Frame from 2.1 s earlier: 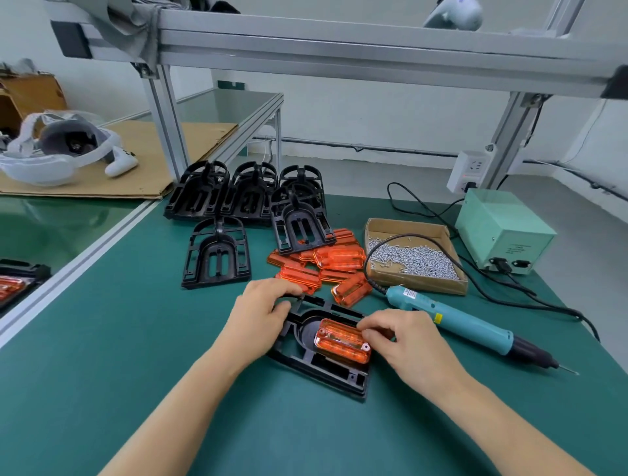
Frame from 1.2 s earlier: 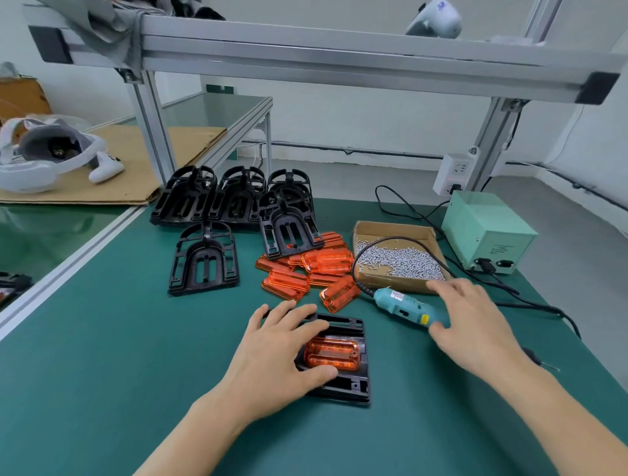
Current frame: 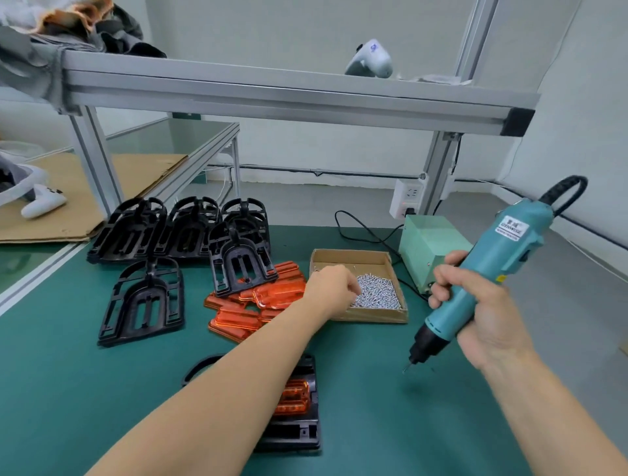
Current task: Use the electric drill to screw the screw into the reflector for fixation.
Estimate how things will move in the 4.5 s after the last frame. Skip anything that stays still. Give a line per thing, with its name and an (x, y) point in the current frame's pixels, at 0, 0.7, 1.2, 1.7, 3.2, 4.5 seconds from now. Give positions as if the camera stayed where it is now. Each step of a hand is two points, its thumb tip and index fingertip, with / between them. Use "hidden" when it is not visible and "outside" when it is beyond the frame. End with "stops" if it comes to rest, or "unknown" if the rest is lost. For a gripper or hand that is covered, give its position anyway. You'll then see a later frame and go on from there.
teal electric screwdriver: (476, 280) (472, 277) (481, 265) (448, 275) (379, 295) (299, 304)
small silver screw: hidden hidden (332, 323) (323, 332) (310, 370) (301, 390)
left hand: (352, 290)/(361, 292) (350, 292)/(354, 299) (327, 322)/(332, 328) (317, 337)/(320, 341) (282, 386)/(295, 372) (292, 412)/(307, 399)
right hand: (435, 275)/(449, 265) (426, 277)/(440, 268) (462, 241)/(474, 243) (431, 238)/(446, 242) (354, 280)/(365, 273) (287, 307)/(298, 298)

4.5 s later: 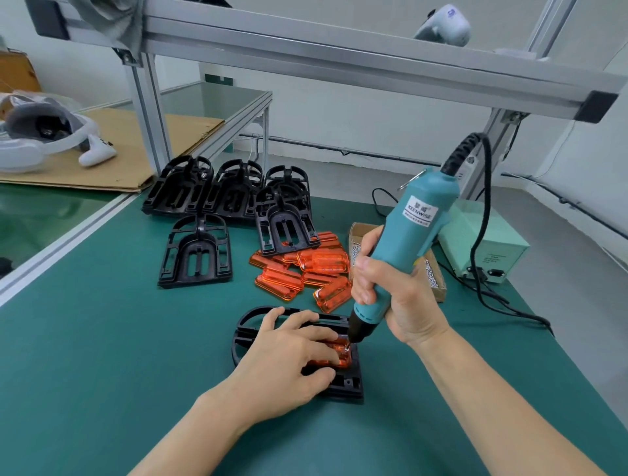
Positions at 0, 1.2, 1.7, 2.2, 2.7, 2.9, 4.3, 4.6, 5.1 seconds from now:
teal electric screwdriver: (400, 250) (385, 247) (431, 182) (546, 257) (568, 272) (563, 272) (545, 262) (547, 258) (535, 254)
small silver screw: hidden hidden hidden hidden hidden hidden hidden (347, 283) (353, 302)
left hand: (337, 364)/(349, 356) (338, 363)/(348, 353) (338, 365)/(347, 356) (357, 274)/(365, 276) (399, 276)/(402, 275) (398, 282)/(394, 277) (357, 275)/(355, 269) (346, 290)/(349, 288) (354, 310)/(358, 311)
right hand: (352, 264)/(363, 257) (340, 258)/(349, 252) (378, 204)/(387, 192) (511, 228)/(532, 233) (527, 247)/(546, 250) (519, 247)/(538, 250) (488, 240)/(506, 240) (497, 233)/(517, 234) (513, 225)/(532, 227)

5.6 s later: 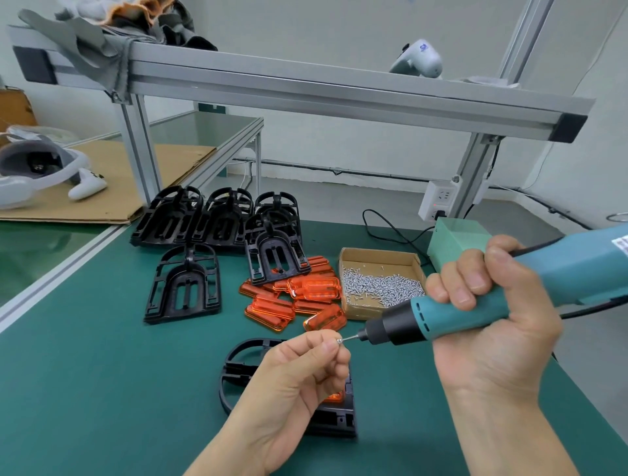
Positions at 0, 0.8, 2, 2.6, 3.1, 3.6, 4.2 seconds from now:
teal electric screwdriver: (510, 287) (488, 297) (360, 279) (303, 276) (286, 281) (280, 294) (306, 280)
small silver screw: (339, 341) (329, 343) (287, 375) (274, 379) (272, 382) (271, 393) (277, 387)
left hand: (341, 347)/(345, 348) (332, 351)/(339, 353) (265, 366)/(267, 333) (265, 365)/(267, 332) stops
right hand: (484, 257)/(502, 258) (459, 268)/(471, 267) (321, 284)/(334, 276) (278, 289)/(287, 282) (261, 302)/(265, 282) (257, 320)/(262, 303) (281, 284)/(291, 276)

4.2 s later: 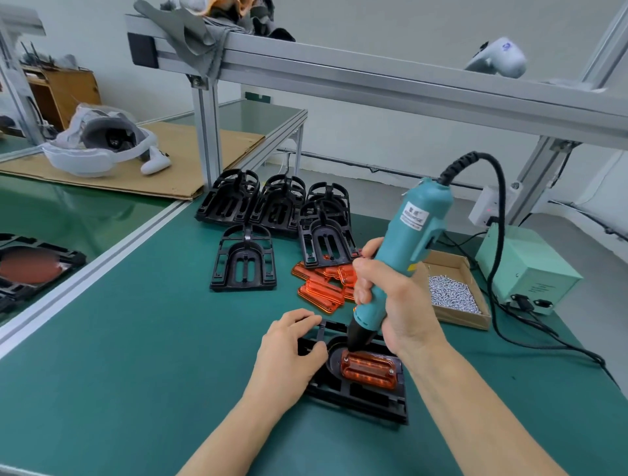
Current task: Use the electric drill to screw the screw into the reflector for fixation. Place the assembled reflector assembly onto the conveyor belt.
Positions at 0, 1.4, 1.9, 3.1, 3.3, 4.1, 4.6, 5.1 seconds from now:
black plastic base: (350, 371) (350, 371) (350, 371) (323, 345) (291, 319) (9, 310) outside outside
orange reflector: (369, 369) (369, 369) (369, 369) (337, 355) (300, 334) (31, 323) outside outside
teal electric screwdriver: (399, 260) (495, 363) (493, 365) (491, 370) stops
left hand: (320, 337)/(321, 308) (325, 339)/(311, 306) (315, 344)/(282, 306) (286, 341)/(260, 300) (254, 317)/(251, 294) outside outside outside
right hand: (353, 266)/(366, 259) (442, 362)/(468, 350) (443, 356)/(457, 325) (344, 336)/(342, 306) (314, 318)/(313, 295) (78, 307)/(60, 285) outside outside

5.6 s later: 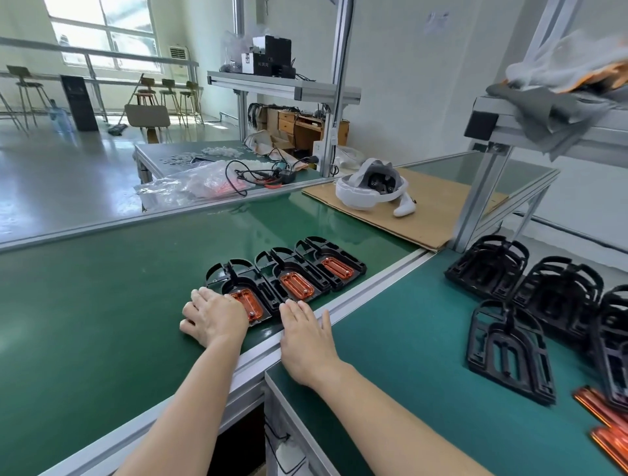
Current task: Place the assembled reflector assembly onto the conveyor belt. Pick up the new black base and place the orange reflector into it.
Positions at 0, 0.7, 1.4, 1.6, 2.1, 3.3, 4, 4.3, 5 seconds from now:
black plastic base: (510, 350) (510, 350) (510, 350) (513, 346) (558, 407) outside outside outside outside
left hand: (218, 297)/(197, 290) (342, 290)/(326, 262) (490, 343)/(469, 314) (479, 346)/(466, 317) (517, 378)/(481, 339) (556, 440)/(555, 415) outside outside (602, 463)/outside
right hand: (291, 331)/(284, 294) (442, 340)/(453, 310) (511, 367)/(543, 348) (515, 368)/(544, 348) (611, 437)/(604, 390) outside outside outside outside

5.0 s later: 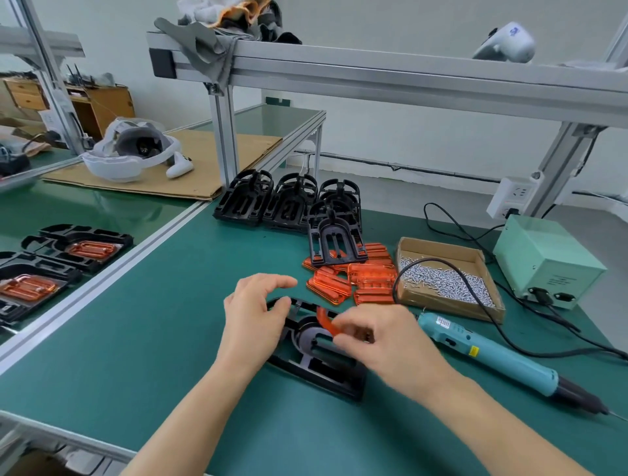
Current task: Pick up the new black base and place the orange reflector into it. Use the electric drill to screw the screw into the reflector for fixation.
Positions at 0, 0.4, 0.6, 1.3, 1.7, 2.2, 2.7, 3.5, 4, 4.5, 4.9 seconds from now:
teal electric screwdriver: (505, 361) (505, 361) (505, 361) (505, 361) (500, 352) (523, 323) (572, 268) (569, 269) (594, 257) (575, 252) (571, 249)
black plastic base: (316, 348) (318, 349) (317, 349) (319, 342) (326, 347) (334, 355) stops
orange reflector: (331, 324) (321, 341) (324, 343) (339, 340) (349, 347) (361, 354) stops
small silver screw: hidden hidden hidden hidden hidden hidden hidden hidden (410, 297) (400, 299) (396, 302)
left hand: (284, 297)/(299, 282) (284, 311)/(300, 302) (282, 311)/(297, 298) (274, 313)/(280, 305) (281, 318)/(297, 304) (337, 278)/(354, 274) (421, 274)/(429, 277) (421, 264)/(422, 269) (414, 305)/(416, 297) (399, 307)/(403, 307) (396, 308)/(399, 307)
right hand: (333, 336)/(328, 332) (320, 339)/(316, 334) (321, 345)/(320, 343) (420, 331)/(402, 296) (474, 364)/(458, 322) (484, 324)/(486, 313) (519, 246)/(548, 246) (520, 253)/(548, 251) (579, 228)/(603, 233) (573, 216)/(591, 225) (559, 217)/(583, 226)

